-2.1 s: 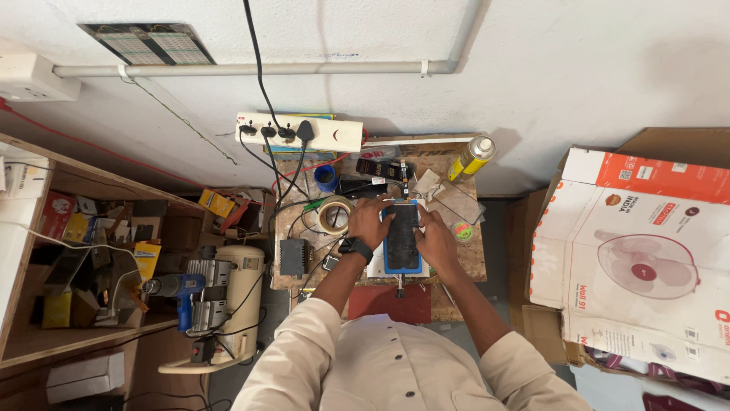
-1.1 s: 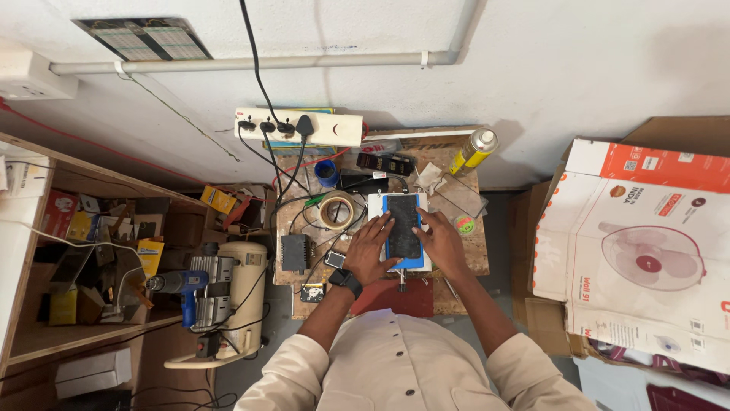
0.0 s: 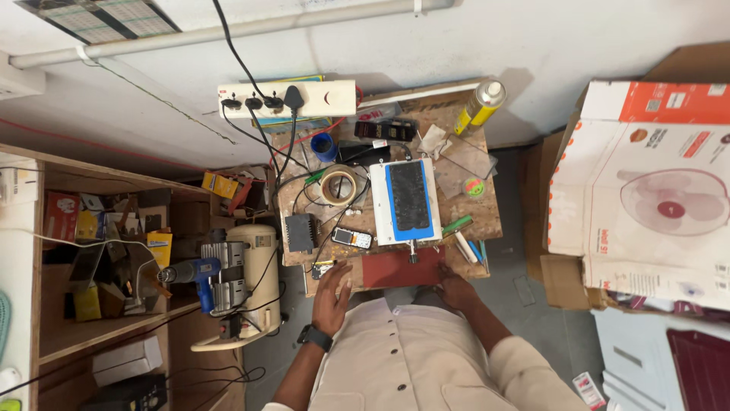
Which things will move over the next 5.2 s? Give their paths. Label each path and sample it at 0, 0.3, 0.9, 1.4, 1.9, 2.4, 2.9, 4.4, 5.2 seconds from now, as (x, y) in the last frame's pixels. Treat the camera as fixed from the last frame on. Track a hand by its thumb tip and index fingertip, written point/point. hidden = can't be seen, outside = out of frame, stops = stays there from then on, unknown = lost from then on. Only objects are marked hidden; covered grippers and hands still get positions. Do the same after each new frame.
wooden drawer with red mat: (397, 269) (400, 274) (405, 307) (378, 280) stops
small light-blue squeeze bottle: hidden hidden (417, 255) (417, 255) (417, 250) (492, 243) (489, 205) (437, 260) (437, 260)
left hand: (349, 283)/(349, 267) (348, 294)/(350, 279) (389, 360)/(388, 349) (368, 370)/(367, 356) (339, 375)/(340, 362) (357, 354)/(357, 339) (348, 332)/(349, 317) outside outside
right hand: (430, 288)/(433, 261) (434, 310)/(435, 282) (441, 346)/(440, 332) (423, 303)/(428, 300) (416, 256)/(423, 256) (509, 257)/(508, 252) (495, 202)/(498, 198) (384, 305)/(378, 296) (385, 318)/(377, 307)

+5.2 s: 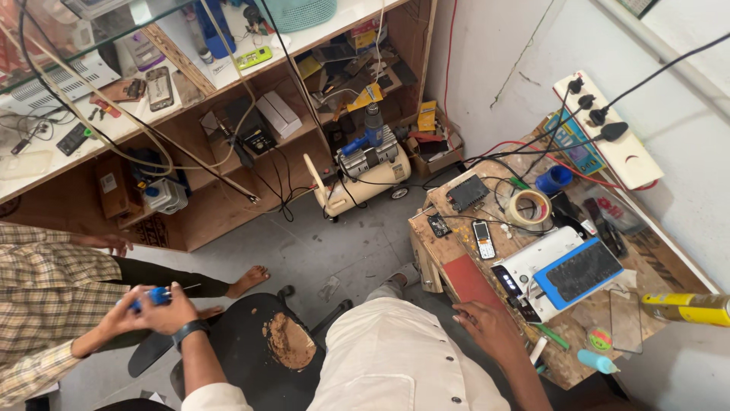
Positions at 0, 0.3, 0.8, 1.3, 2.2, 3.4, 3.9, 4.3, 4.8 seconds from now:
blue rotary glue-remover tool: (154, 298) (171, 282) (217, 253) (439, 277) (455, 327) (444, 352) (459, 371) (453, 360) (451, 361)
left hand: (172, 284)/(134, 284) (200, 294)/(196, 275) (228, 251)/(226, 245) (431, 277)/(432, 267) (465, 289)/(456, 288) (462, 263)/(454, 269) (276, 110)/(294, 132) (437, 257)/(446, 247) (472, 270)/(468, 281)
right hand: (456, 319)/(458, 307) (458, 321)/(458, 310) (551, 370)/(512, 331) (420, 290)/(434, 254) (455, 314)/(444, 290) (456, 301)/(438, 317) (477, 325)/(455, 337) (464, 316)/(442, 328) (463, 314)/(441, 324)

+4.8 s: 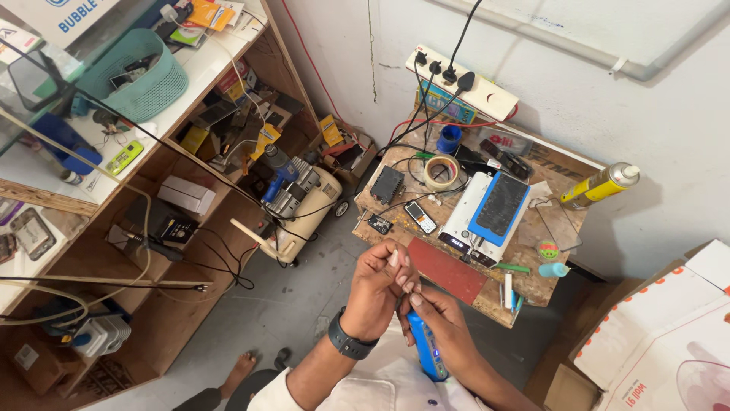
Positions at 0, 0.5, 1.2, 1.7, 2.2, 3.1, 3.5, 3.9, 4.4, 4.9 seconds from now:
blue rotary glue-remover tool: (425, 342) (418, 342) (435, 341) (433, 343) (455, 365) (561, 281) (552, 263) stops
left hand: (401, 253)/(403, 264) (345, 230)/(340, 245) (300, 228)/(303, 224) (422, 286)/(427, 284) (441, 288)/(444, 290) (487, 250)/(495, 218) (482, 248)/(492, 220) stops
right hand: (416, 295)/(404, 314) (408, 302)/(399, 320) (427, 297)/(413, 311) (425, 302)/(411, 315) (460, 349)/(435, 339) (551, 281)/(566, 263) (543, 268)/(556, 247) stops

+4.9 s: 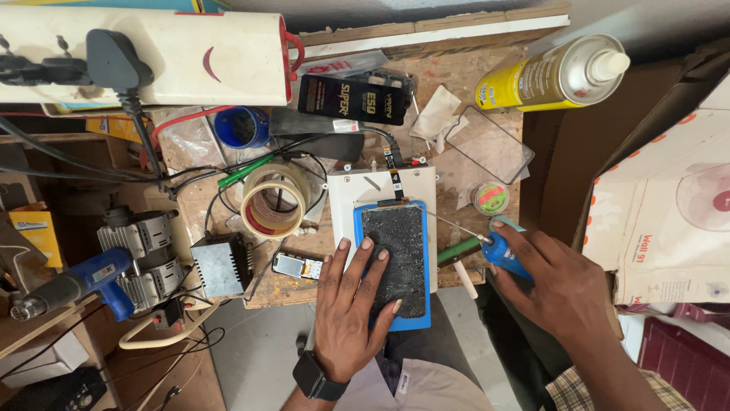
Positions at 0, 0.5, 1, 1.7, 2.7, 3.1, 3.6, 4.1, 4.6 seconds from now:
blue rotary glue-remover tool: (508, 256) (506, 255) (505, 256) (505, 259) (500, 264) (499, 265) (499, 268) (501, 272) (501, 275)
right hand: (497, 268)/(498, 224) (497, 267)/(499, 224) (496, 269)/(498, 226) (495, 269)/(494, 230) (491, 276)/(487, 231) (491, 278)/(487, 234) (492, 282)/(489, 236) (493, 284)/(489, 240) (492, 285)/(490, 242)

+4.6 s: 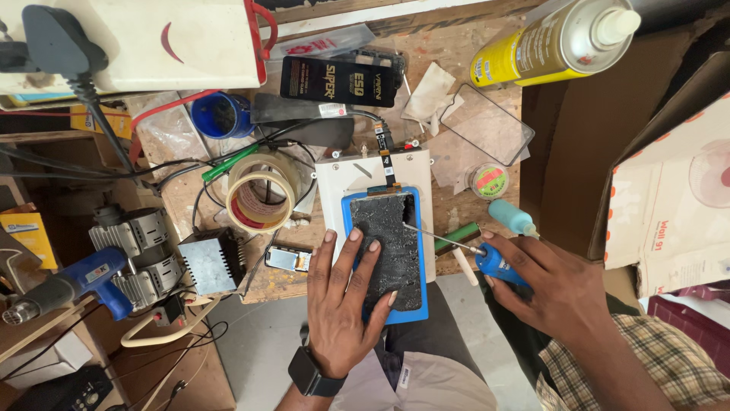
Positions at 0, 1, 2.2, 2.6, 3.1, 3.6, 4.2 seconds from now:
blue rotary glue-remover tool: (501, 266) (504, 272) (502, 279) (503, 282) (502, 284) stops
right hand: (492, 277)/(489, 232) (497, 284)/(494, 242) (493, 290)/(491, 248) (494, 294)/(492, 252) (494, 299)/(489, 255) stops

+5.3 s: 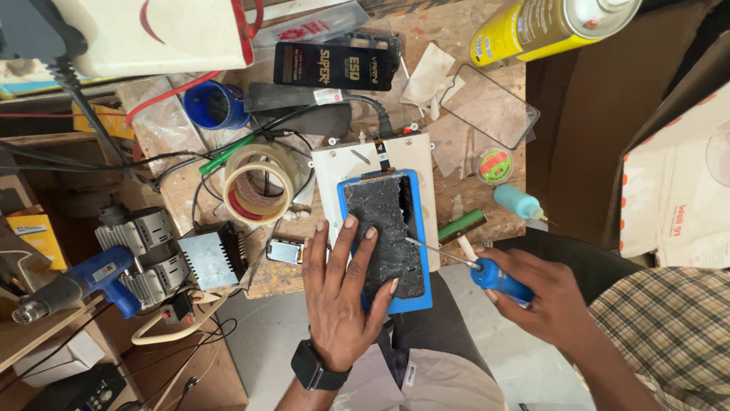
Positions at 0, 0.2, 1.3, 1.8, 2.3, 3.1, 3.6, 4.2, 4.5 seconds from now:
blue rotary glue-remover tool: (502, 281) (505, 284) outside outside outside outside (513, 274) (508, 269) (509, 264)
left hand: (391, 281)/(370, 234) (391, 282)/(372, 236) (499, 379)/(528, 390) outside (245, 291)/(267, 278) (320, 240)/(311, 243) (406, 306)/(378, 247) (407, 283)/(383, 225) (408, 282)/(384, 223)
right hand: (492, 294)/(482, 251) (498, 299)/(487, 255) (493, 382)/(465, 390) outside outside outside/(520, 410) (501, 289)/(504, 249) (501, 280)/(500, 242) (500, 274)/(503, 236)

